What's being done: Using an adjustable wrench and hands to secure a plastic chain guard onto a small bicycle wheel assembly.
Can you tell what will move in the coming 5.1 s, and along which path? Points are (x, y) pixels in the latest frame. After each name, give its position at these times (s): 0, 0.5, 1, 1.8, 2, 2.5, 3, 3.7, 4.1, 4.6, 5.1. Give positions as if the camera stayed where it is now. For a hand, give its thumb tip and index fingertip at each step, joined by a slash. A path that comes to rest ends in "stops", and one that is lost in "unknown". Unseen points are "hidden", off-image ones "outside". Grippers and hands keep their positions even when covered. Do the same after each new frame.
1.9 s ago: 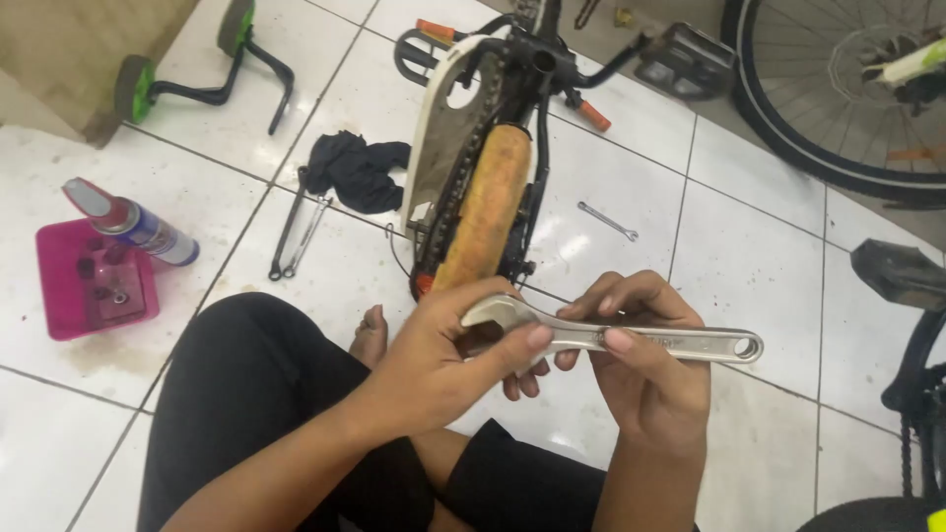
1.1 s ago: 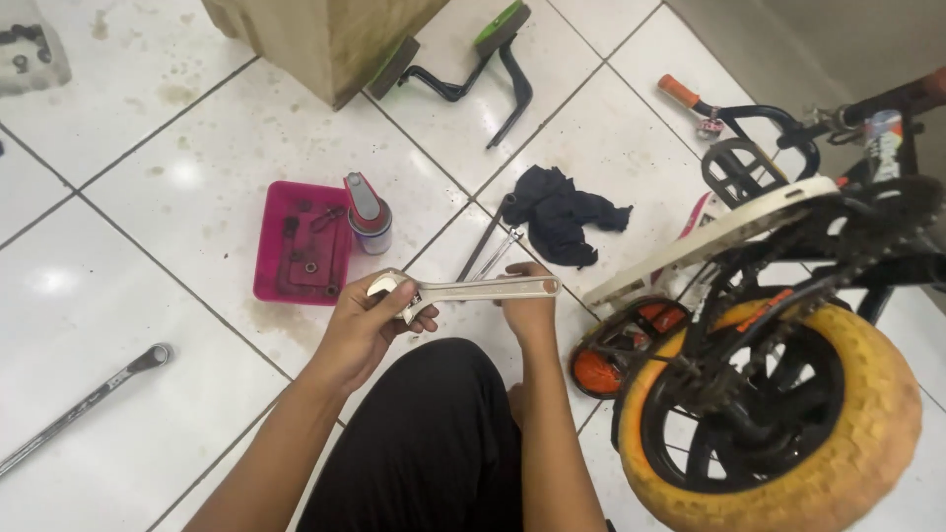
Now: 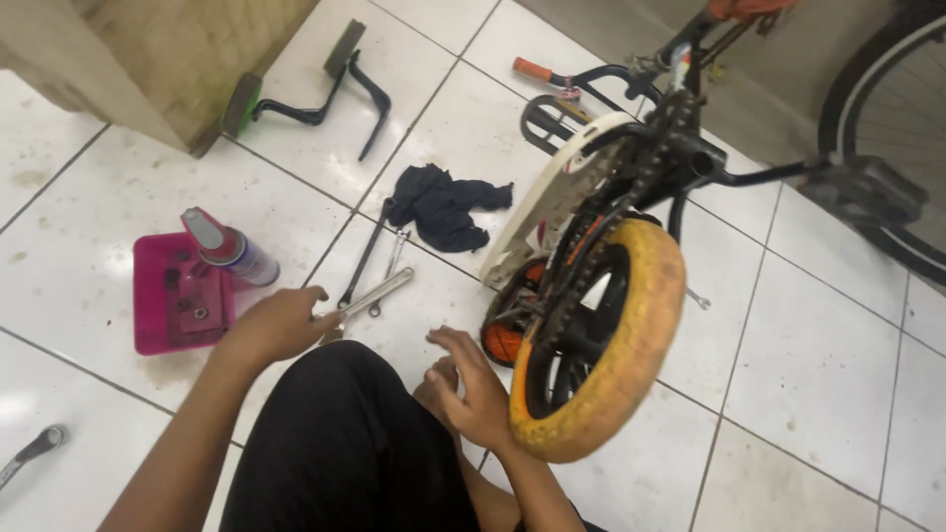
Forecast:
dark open-end wrench: hidden hidden (628, 179) (609, 326) (604, 348) (601, 356) (661, 418) (618, 422) (683, 450) (665, 431) (626, 425)
small silver combination wrench: hidden hidden (618, 187) (600, 331) (592, 354) (604, 368) (618, 387) stops
left hand: (338, 319)/(320, 306) (702, 342)/(729, 277) (728, 307)/(727, 296) (714, 332)/(740, 302) (718, 353)/(751, 309) (681, 358)/(737, 302) (691, 343)/(731, 309) (690, 376)/(728, 340) (690, 376)/(731, 343) (702, 376)/(739, 344) (707, 382)/(747, 350)
right hand: (435, 378)/(428, 338) (584, 419)/(570, 426) (609, 205)/(619, 181) (605, 350)/(619, 344) (602, 360)/(608, 352) (601, 370)/(609, 359) (651, 426)/(653, 398) (609, 424)/(614, 387) (697, 437)/(680, 426) (692, 449)/(708, 412) (633, 455)/(622, 422)

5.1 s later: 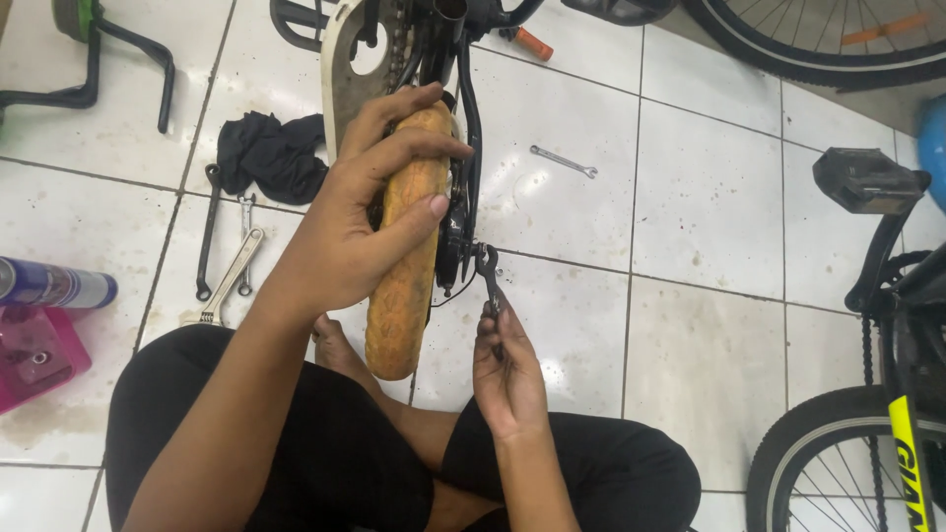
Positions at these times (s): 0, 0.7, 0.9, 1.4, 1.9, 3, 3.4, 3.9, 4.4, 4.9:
dark open-end wrench: (494, 299) (481, 297) (472, 295) (474, 293) (477, 308) (499, 200) (483, 249) (474, 276) (473, 309) (483, 293)
left hand: (443, 212)/(471, 167) (442, 213)/(469, 165) (440, 215)/(467, 167) (383, 162)/(358, 119) (385, 192)/(384, 160) (376, 206)/(386, 159) (372, 209)/(387, 160) (381, 197)/(390, 159) (388, 190)/(386, 163) (375, 201)/(386, 149)
right hand: (504, 321)/(493, 297) (484, 308)/(461, 322) (477, 303)/(451, 320) (480, 303)/(448, 313) (445, 350)/(482, 298) (510, 142)/(493, 159) (465, 201)/(443, 212) (491, 253)/(451, 294) (429, 358)/(465, 321) (445, 362)/(476, 333)

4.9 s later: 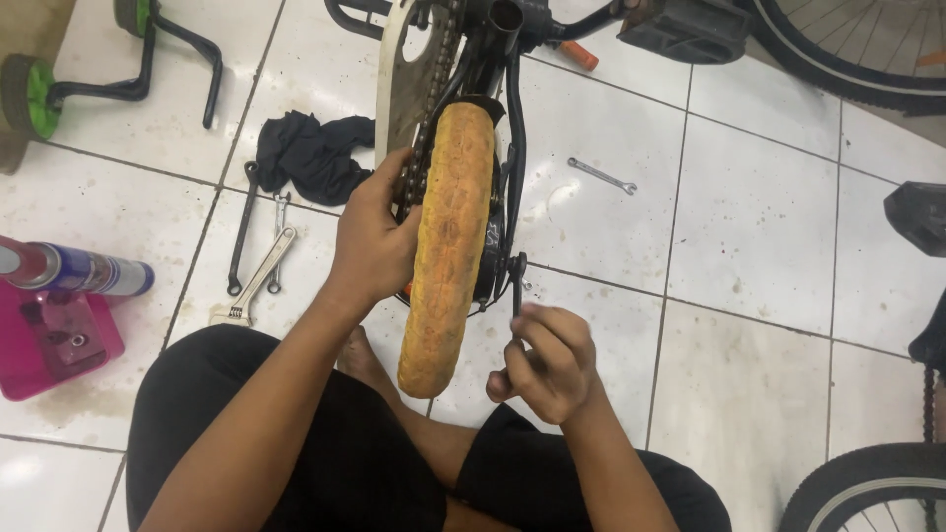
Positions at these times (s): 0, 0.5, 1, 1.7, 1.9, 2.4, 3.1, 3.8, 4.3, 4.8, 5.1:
dark open-end wrench: (517, 307) (535, 219) (505, 290) (514, 325) (546, 260) (514, 256) (506, 321) (520, 207) (508, 253) (504, 293) (508, 317)
right hand: (476, 376)/(508, 348) (571, 133)/(537, 175) (521, 254)/(489, 295) (503, 352)/(513, 342) (543, 224)/(540, 211) (503, 195)/(487, 215) (493, 346)/(554, 305) (526, 170)/(566, 130) (476, 235)/(491, 212) (494, 304)/(490, 288) (476, 351)/(492, 329)

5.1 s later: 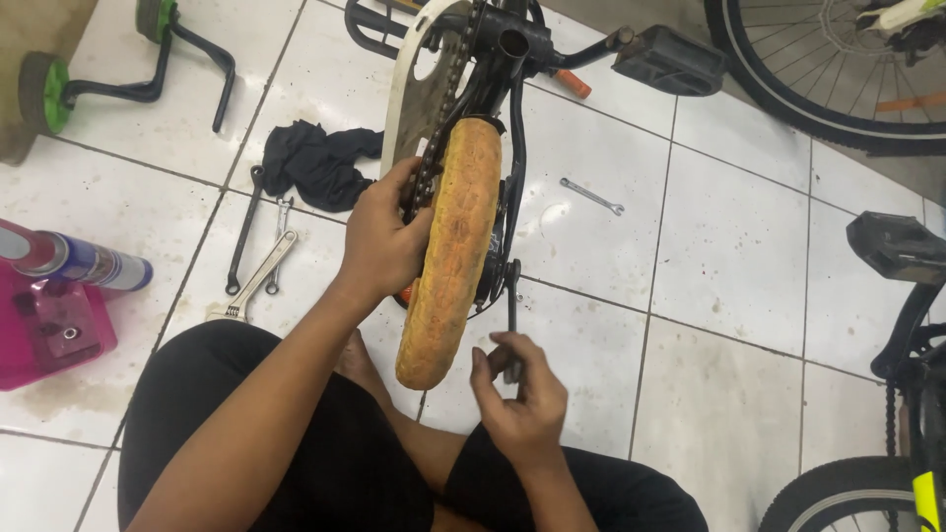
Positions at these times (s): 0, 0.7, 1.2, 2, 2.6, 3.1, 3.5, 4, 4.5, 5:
dark open-end wrench: (511, 322) (518, 245) (515, 291) (556, 273) (519, 254) (500, 322) (550, 262) (513, 273) (483, 313) (478, 328)
right hand: (480, 353)/(496, 333) (535, 187)/(513, 192) (537, 270)/(499, 266) (537, 254)/(551, 240) (533, 216)/(509, 219) (479, 358)/(529, 324) (578, 216)/(569, 195) (482, 238)/(490, 238) (463, 308)/(466, 292) (484, 343)/(481, 322)

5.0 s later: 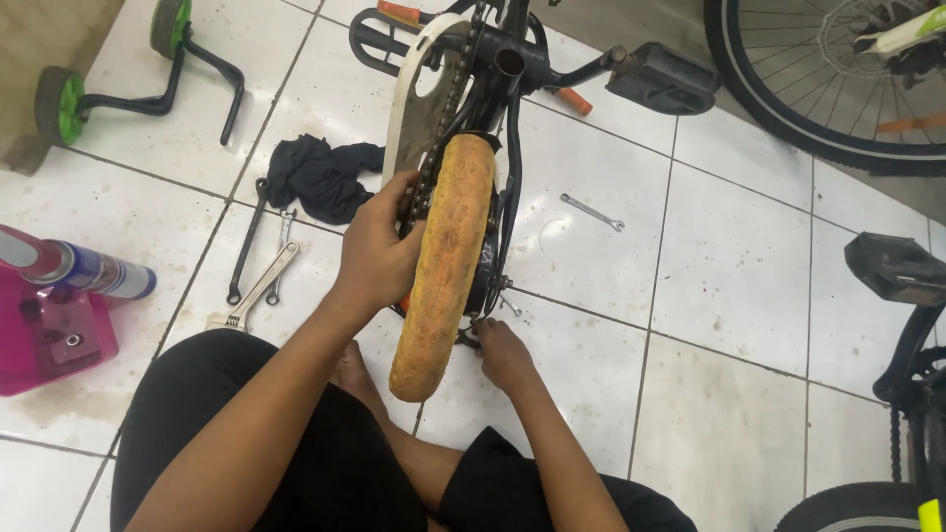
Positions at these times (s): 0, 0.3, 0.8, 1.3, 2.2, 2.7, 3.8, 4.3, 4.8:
dark open-end wrench: (475, 338) (476, 338) (557, 297) (542, 304) (539, 295) (538, 310) (494, 315) (491, 323) (498, 326)
left hand: (419, 228)/(431, 176) (423, 195)/(429, 144) (405, 183)/(416, 157) (389, 236)/(404, 218) (382, 246)/(394, 239) (371, 249)/(382, 228) (377, 240)/(386, 225) (392, 209)/(406, 203) (378, 239)/(394, 230)
right hand: (481, 353)/(477, 332) (481, 356)/(475, 333) (561, 305)/(576, 311) (547, 311)/(536, 290) (510, 283)/(508, 266) (533, 308)/(522, 289) (487, 330)/(514, 285) (472, 383)/(500, 286) (464, 372)/(509, 291)

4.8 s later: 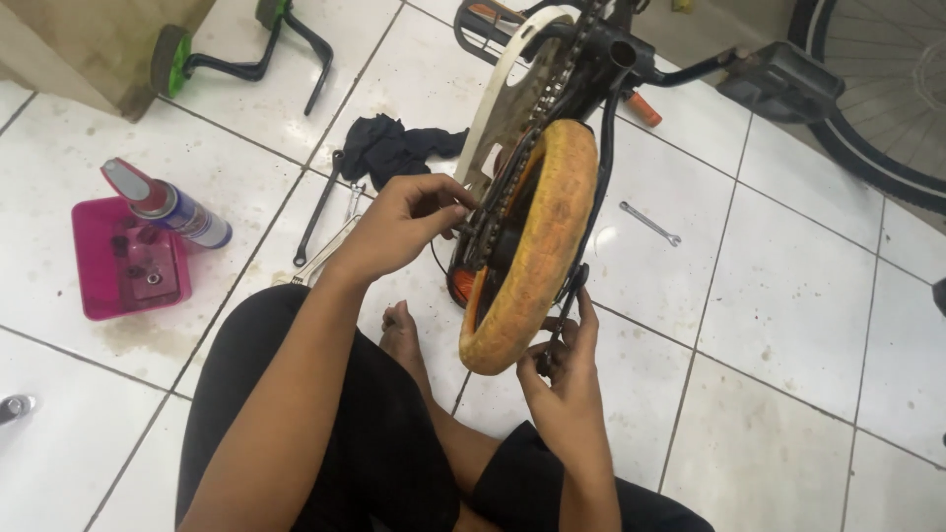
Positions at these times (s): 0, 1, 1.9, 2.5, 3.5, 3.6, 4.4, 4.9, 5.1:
dark open-end wrench: (563, 318) (569, 322) (611, 254) (600, 222) (576, 261) (577, 264) (557, 303) (557, 311) (560, 312)
left hand: (457, 216)/(474, 210) (504, 201)/(503, 152) (486, 174)/(509, 151) (490, 175)/(512, 156) stops
right hand: (523, 359)/(578, 284) (524, 373)/(563, 327) (599, 253)/(669, 200) (628, 161)/(638, 162) (578, 226)/(567, 223) (577, 239)/(565, 231) (561, 298)/(556, 290) (525, 329)/(584, 299) (523, 341)/(589, 292)

